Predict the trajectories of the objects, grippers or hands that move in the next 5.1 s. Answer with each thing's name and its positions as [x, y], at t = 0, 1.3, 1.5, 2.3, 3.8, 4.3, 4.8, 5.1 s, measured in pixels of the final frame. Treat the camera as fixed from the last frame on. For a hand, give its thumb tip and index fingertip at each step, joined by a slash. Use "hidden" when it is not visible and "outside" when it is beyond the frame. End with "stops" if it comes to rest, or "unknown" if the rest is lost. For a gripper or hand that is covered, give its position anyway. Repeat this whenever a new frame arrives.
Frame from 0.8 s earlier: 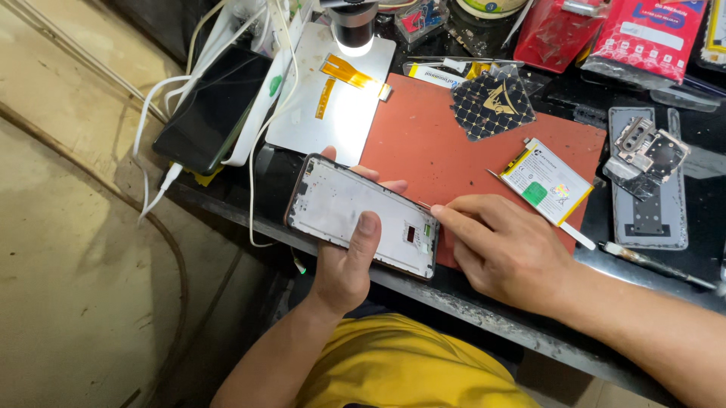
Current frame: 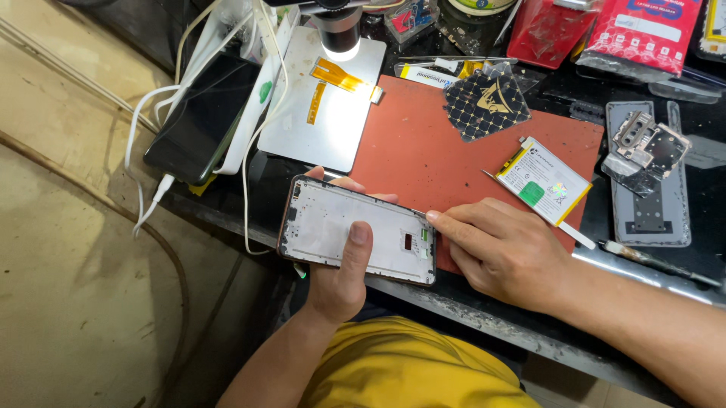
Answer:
phone frame with silver inner plate: [356, 230] [361, 246] [363, 246] [362, 244] [363, 247] [368, 235] [373, 229] [371, 236]
thin metal scraping tool: [422, 213] [401, 215] [393, 213] [395, 211] [392, 211] [404, 214] [397, 203] [399, 208]
left hand: [362, 222]/[330, 173] [366, 273]/[326, 185] [363, 283]/[331, 189] [356, 266]/[326, 186] [362, 277]/[333, 186] [357, 265]/[335, 170] [360, 251]/[338, 168] [357, 266]/[336, 172]
right hand: [450, 233]/[429, 216] [435, 240]/[412, 219] [435, 241]/[405, 220] [421, 239]/[395, 218] [419, 232]/[397, 220] [441, 226]/[415, 224] [437, 220]/[410, 213] [433, 224]/[409, 217]

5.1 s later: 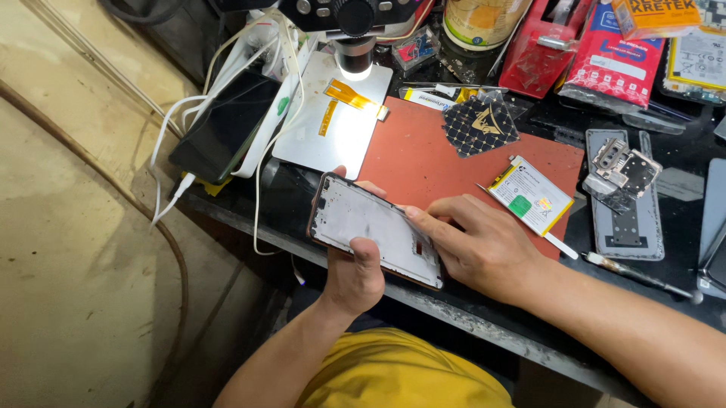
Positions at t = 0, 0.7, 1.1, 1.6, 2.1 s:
left hand: [363, 253]/[345, 174] [355, 255]/[342, 177] [356, 258]/[342, 175] [337, 246]/[332, 175] [374, 217]/[336, 172]

